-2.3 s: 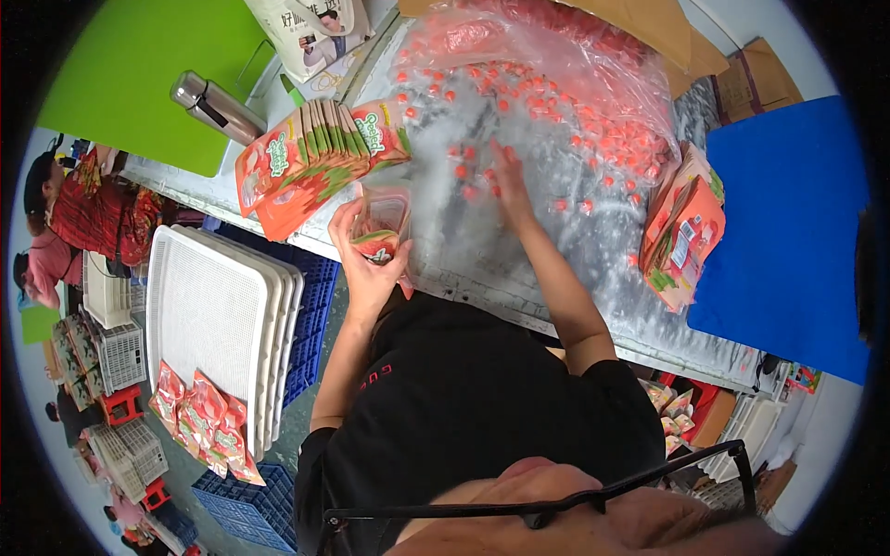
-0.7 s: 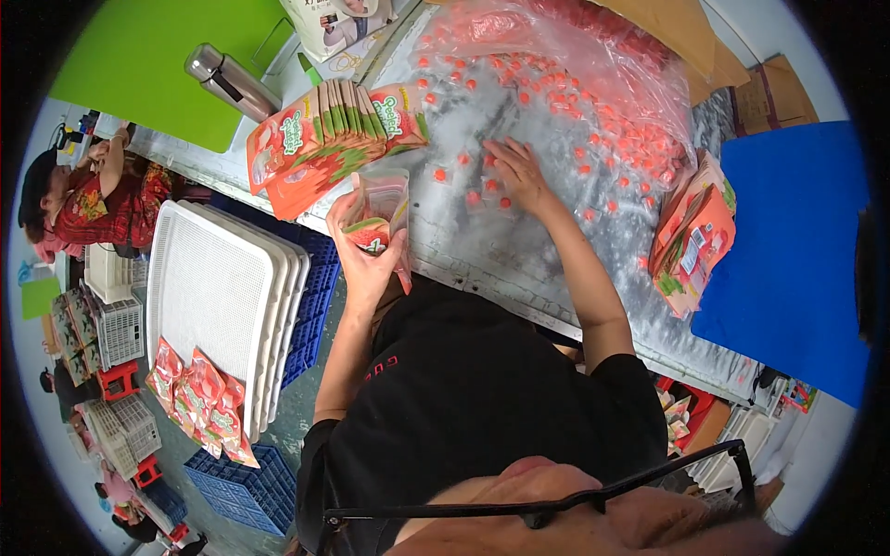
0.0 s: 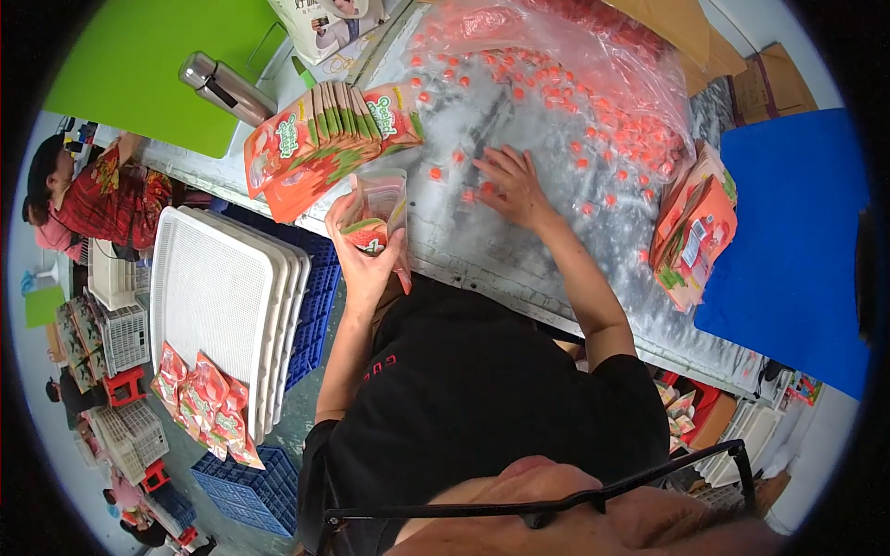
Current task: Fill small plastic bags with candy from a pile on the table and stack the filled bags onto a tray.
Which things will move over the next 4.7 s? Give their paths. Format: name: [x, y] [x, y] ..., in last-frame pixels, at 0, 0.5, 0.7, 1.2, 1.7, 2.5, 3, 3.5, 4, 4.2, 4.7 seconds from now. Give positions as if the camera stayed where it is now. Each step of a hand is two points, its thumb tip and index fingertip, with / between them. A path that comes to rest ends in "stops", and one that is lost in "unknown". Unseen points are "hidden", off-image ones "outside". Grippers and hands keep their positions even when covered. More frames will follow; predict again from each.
red and green candy pouch: [374, 220] [376, 218] [378, 218] [393, 223] [426, 220] [431, 220] [409, 223] [385, 226] [374, 223] stops
handful of wrapped red candies: [481, 182] [486, 188] [486, 185] [479, 202] [483, 201] [427, 224] hidden hidden hidden hidden hidden
handful of wrapped red candies: hidden hidden hidden hidden hidden [600, 158] [577, 149] [488, 187] [472, 195] [465, 197] [475, 190]
left hand: [401, 235]/[356, 199] [401, 235]/[357, 199] [402, 235]/[360, 198] [412, 238]/[374, 194] [434, 243]/[403, 194] [447, 243]/[410, 190] [430, 245]/[390, 195] [411, 244]/[363, 201] [401, 243]/[349, 204] stops
right hand: [479, 196]/[478, 163] [490, 166]/[476, 157] [507, 163]/[492, 150] [466, 209]/[465, 192] [469, 205]/[469, 189] [495, 198]/[472, 181] [545, 143]/[561, 125] [551, 157]/[524, 141] [497, 196]/[491, 168] [457, 209]/[456, 169] [472, 200]/[468, 174]

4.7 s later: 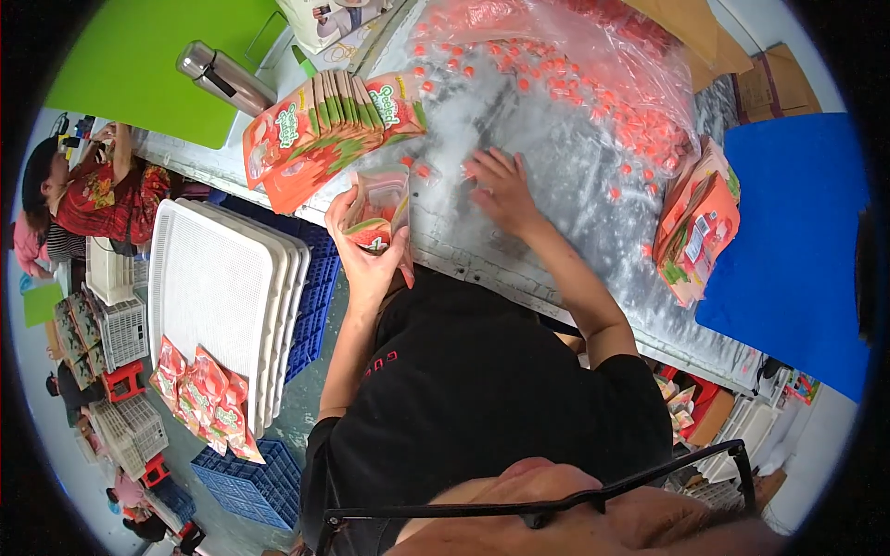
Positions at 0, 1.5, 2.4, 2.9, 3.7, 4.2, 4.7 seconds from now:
red and green candy pouch: [377, 215] [384, 214] [446, 203] [425, 190] [426, 257] [408, 259] [411, 236]
handful of wrapped red candies: [477, 181] [463, 192] [460, 198] [421, 195] hidden hidden hidden
left hand: [404, 232]/[353, 194] [410, 233]/[362, 191] [457, 228]/[419, 172] [455, 212]/[390, 164] [446, 260]/[442, 218] [407, 246]/[408, 228] [376, 223]/[384, 202]
right hand: [474, 191]/[470, 165] [455, 216]/[449, 192] [471, 150]/[461, 156] [451, 161]/[440, 143] [456, 250]/[439, 239] [412, 213]/[394, 198] [435, 179]/[435, 175]

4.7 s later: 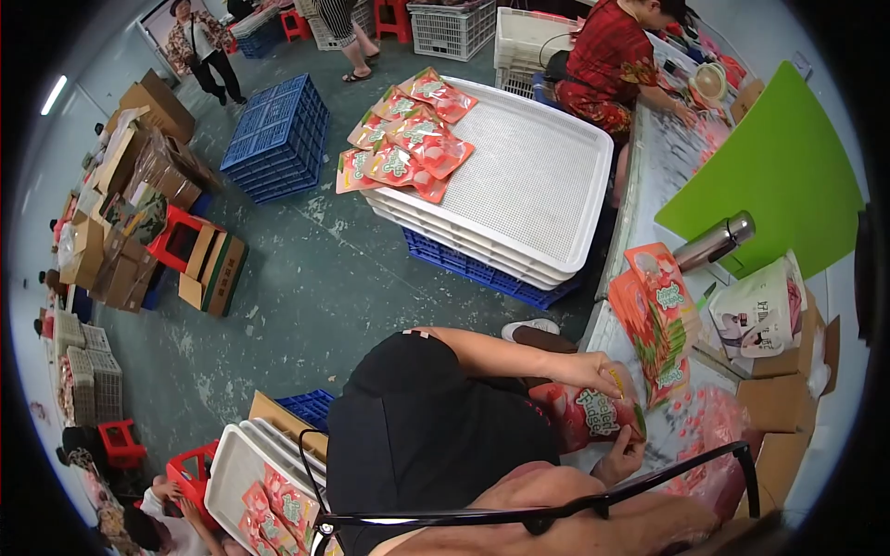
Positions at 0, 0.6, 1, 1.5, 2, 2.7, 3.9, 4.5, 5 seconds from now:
red and green candy pouch: [590, 410] [595, 416] [603, 418] [622, 409] [611, 403] [591, 376] [484, 114] [444, 122] [446, 118]
left hand: [617, 394]/[627, 398] [619, 396]/[626, 398] [620, 401]/[630, 397] [609, 397]/[618, 395] [611, 395]/[617, 394] [611, 341]/[614, 356] [445, 105]/[436, 102] [453, 155]/[444, 138] [668, 324]/[668, 308]
right hand: [627, 426]/[627, 424] [632, 435]/[632, 434] [628, 429]/[633, 421] [619, 417]/[620, 412] [611, 407]/[617, 400] [634, 391]/[636, 382] [634, 407]/[631, 401] [603, 419]/[598, 416] [594, 436]/[592, 431]

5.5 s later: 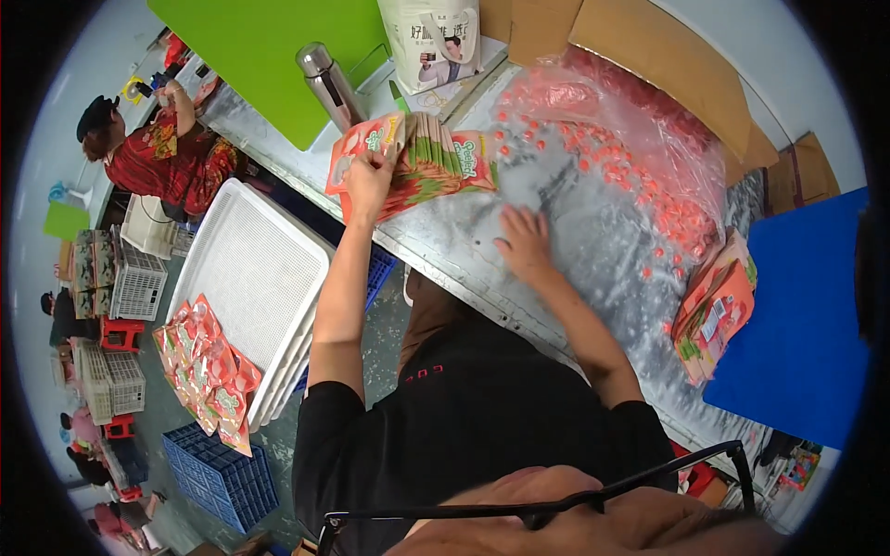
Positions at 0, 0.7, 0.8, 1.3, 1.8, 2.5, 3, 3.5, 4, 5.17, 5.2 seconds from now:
red and green candy pouch: [364, 150] [440, 189] [437, 213] [428, 241] [485, 306] [474, 288] [468, 294] [460, 295] [451, 295] [491, 248] [485, 247]
handful of wrapped red candies: hidden hidden hidden hidden hidden [579, 158] [571, 226] [571, 226] [560, 237] [492, 241] [486, 240]
left hand: [391, 153]/[381, 163] [474, 226]/[455, 234] [476, 238]/[459, 245] [492, 256]/[489, 251] [493, 335]/[526, 265] [476, 299]/[482, 256] [469, 304]/[468, 250] [463, 306]/[466, 253] [457, 305]/[461, 263] [495, 271]/[481, 220] [491, 268]/[474, 219]
right hand: [495, 245]/[497, 216] [477, 241]/[472, 217] [476, 244]/[473, 223] [479, 297]/[471, 278] [491, 329]/[488, 313] [567, 155]/[572, 130] [592, 235]/[606, 207] [573, 251]/[594, 221] [544, 255]/[543, 223] [525, 206]/[517, 196] [524, 196]/[517, 184]

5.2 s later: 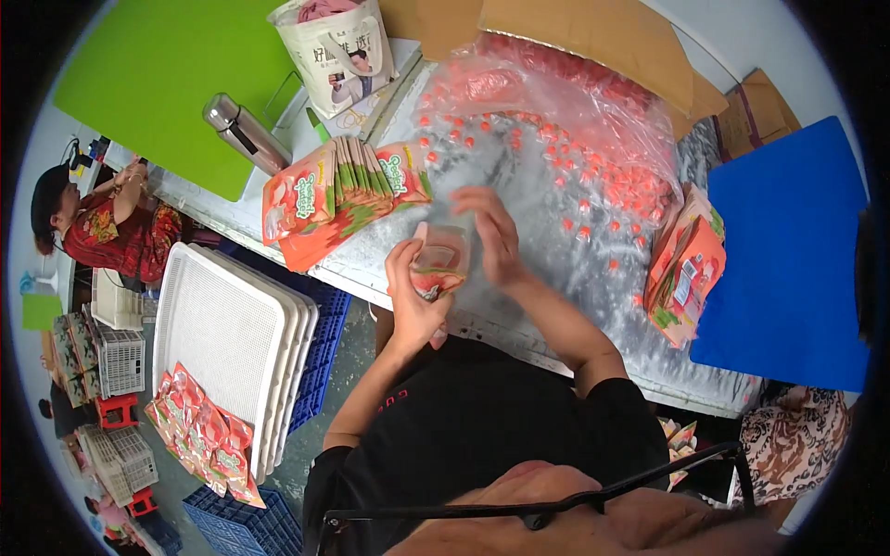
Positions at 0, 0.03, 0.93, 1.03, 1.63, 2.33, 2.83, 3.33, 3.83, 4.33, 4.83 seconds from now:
red and green candy pouch: [438, 265] [433, 266] [411, 280] [403, 284] [399, 289] [408, 283] [442, 273] [443, 274] [461, 271] [474, 295] [445, 272]
handful of wrapped red candies: hidden hidden [503, 238] [518, 243] [518, 243] [488, 255] [511, 238] [516, 241] [473, 270] hidden hidden
wrapped red candy: hidden hidden hidden hidden hidden hidden [478, 275] [478, 275] [478, 275] [478, 275] [475, 245]
left hand: [446, 288]/[420, 242] [442, 285]/[413, 242] [422, 300]/[391, 258] [418, 303]/[386, 260] [417, 305]/[383, 264] [421, 303]/[393, 261] [444, 294]/[426, 247] [444, 298]/[424, 247] [460, 295]/[449, 245] [468, 315]/[477, 271] [453, 293]/[433, 240]
right hand: [462, 220]/[452, 210] [460, 209]/[451, 196] [501, 222]/[503, 199] [546, 209]/[542, 193] [546, 244]/[555, 219] [475, 264]/[474, 253] [500, 234]/[501, 231] [503, 241]/[500, 240] [498, 243]/[487, 225] [458, 212]/[456, 195] [485, 253]/[484, 239]

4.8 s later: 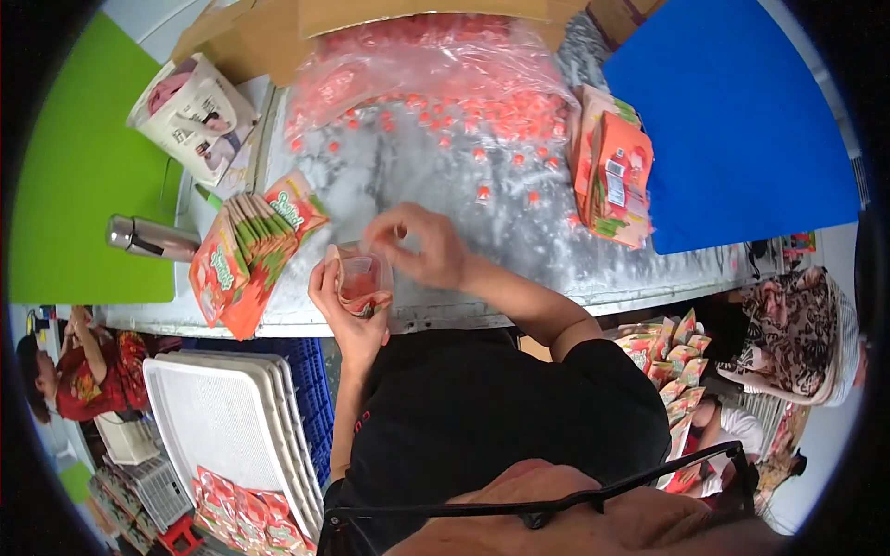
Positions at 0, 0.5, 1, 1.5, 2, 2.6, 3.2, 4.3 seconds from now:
red and green candy pouch: [360, 281] [366, 282] [358, 287] [347, 287] [343, 295] [346, 295] [348, 296] [398, 280]
handful of wrapped red candies: [501, 167] [501, 167] [445, 191] [439, 225] [439, 225] [439, 225] [439, 225] [447, 219]
left hand: [380, 296]/[333, 259] [380, 300]/[340, 262] [374, 306]/[332, 266] [364, 301]/[320, 269] [361, 311]/[319, 277] unknown
right hand: [380, 248]/[373, 236] [509, 171]/[530, 145] [426, 206]/[427, 176] [533, 219]/[550, 201] [470, 240]/[473, 206] [482, 238]/[483, 220] [462, 253]/[464, 207] [457, 179]/[439, 192]

